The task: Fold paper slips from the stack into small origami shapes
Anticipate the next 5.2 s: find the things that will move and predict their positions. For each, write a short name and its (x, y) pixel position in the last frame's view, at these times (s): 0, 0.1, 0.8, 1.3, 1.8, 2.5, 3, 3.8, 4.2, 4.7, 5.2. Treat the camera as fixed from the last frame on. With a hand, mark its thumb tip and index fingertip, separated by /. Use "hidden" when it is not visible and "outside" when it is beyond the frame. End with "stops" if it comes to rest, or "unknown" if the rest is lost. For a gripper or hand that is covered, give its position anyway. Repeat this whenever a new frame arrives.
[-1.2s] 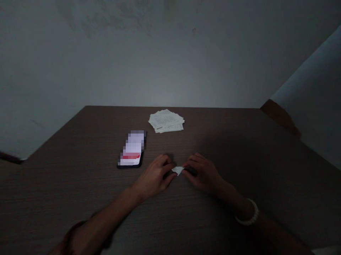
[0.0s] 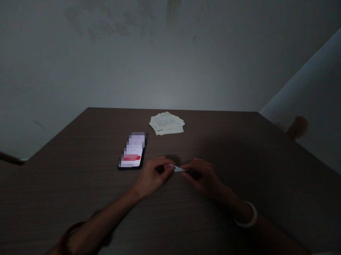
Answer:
left hand: (174, 167)/(176, 167) (174, 167)/(176, 166) (176, 167)/(178, 162) (176, 168)/(179, 162) (174, 167)/(179, 164) (176, 168)/(181, 167) (176, 171)/(181, 171) (177, 173)/(180, 175) (175, 172)/(179, 172) (174, 175)/(179, 178) (178, 175)/(179, 177)
right hand: (184, 173)/(181, 170) (184, 172)/(181, 171) (182, 174)/(179, 161) (182, 174)/(179, 160) (184, 172)/(179, 158) (183, 171)/(178, 163) (182, 172)/(179, 167) (183, 169)/(180, 170) (182, 171)/(179, 170) (184, 175)/(180, 178) (181, 177)/(180, 177)

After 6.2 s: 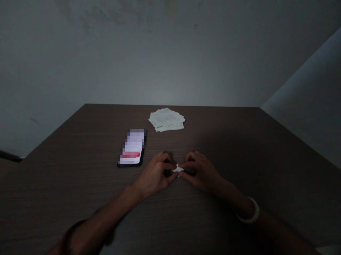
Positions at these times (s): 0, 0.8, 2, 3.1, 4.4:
small folded white paper slip: (178, 169) (177, 169) (179, 166) (179, 162) (178, 167)
left hand: (178, 174)/(179, 171) (178, 175)/(178, 169) (177, 166)/(179, 167) (178, 167)/(178, 163) (169, 172)/(179, 167)
right hand: (181, 173)/(179, 168) (182, 170)/(180, 167) (184, 165)/(184, 167) (184, 169)/(184, 167) (190, 170)/(179, 166)

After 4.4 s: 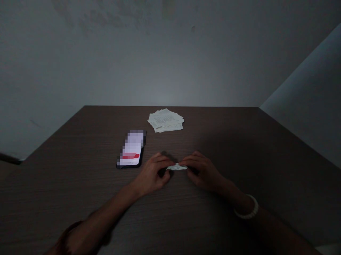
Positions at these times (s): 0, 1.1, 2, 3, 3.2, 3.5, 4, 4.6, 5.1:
left hand: (169, 172)/(178, 167) (177, 172)/(178, 174) (175, 167)/(178, 169) (177, 168)/(179, 171) (176, 167)/(178, 170) (176, 168)/(178, 170) (176, 167)/(178, 169) (173, 164)/(175, 168) (173, 170)/(179, 170)
right hand: (189, 170)/(179, 166) (182, 167)/(184, 168) stops

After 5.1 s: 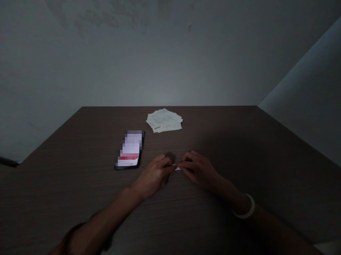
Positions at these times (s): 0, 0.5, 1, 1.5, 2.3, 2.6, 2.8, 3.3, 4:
left hand: (172, 170)/(178, 170) (170, 174)/(177, 173) (168, 171)/(174, 172) (168, 173)/(174, 172) (169, 177)/(174, 177) (169, 181)/(171, 182) (168, 181)/(171, 182) (173, 179)/(179, 170) (175, 181)/(183, 172)
right hand: (182, 167)/(179, 168) (182, 166)/(180, 167) (182, 166)/(181, 167) (183, 165)/(184, 167) (184, 166)/(177, 166) (184, 166)/(177, 166) (185, 166)/(177, 165) (186, 163)/(186, 165) (186, 165)/(184, 165)

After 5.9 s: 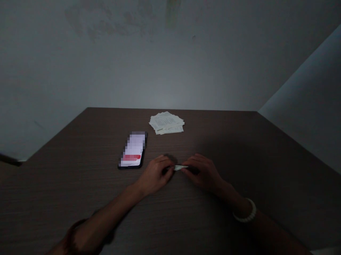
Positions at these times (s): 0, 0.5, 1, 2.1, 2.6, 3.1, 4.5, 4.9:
left hand: (175, 168)/(176, 171) (175, 165)/(177, 168) (176, 163)/(178, 167) (175, 165)/(177, 168) (175, 162)/(176, 162) (173, 163)/(178, 162) (169, 160)/(172, 161) (171, 165)/(174, 163)
right hand: (184, 170)/(182, 167) (185, 166)/(182, 158) (181, 168)/(179, 157) (182, 165)/(182, 162) (182, 166)/(181, 165) (182, 166)/(181, 165) (182, 169)/(180, 163) (184, 166)/(181, 160)

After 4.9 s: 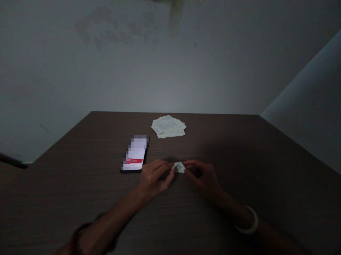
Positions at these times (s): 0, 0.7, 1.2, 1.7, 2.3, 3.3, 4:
small folded white paper slip: (179, 167) (180, 167) (180, 168) (181, 169) (179, 170) (179, 171) (180, 159)
left hand: (173, 169)/(176, 167) (174, 169)/(170, 174) (174, 172)/(172, 175) (178, 172)/(171, 177) (177, 167)/(177, 172) (174, 169)/(171, 178) (172, 162)/(170, 172)
right hand: (186, 171)/(183, 165) (188, 168)/(186, 168) (189, 168)/(185, 167) (188, 167)/(186, 166) (183, 169)/(184, 173) (184, 169)/(185, 174) (189, 169)/(185, 169)

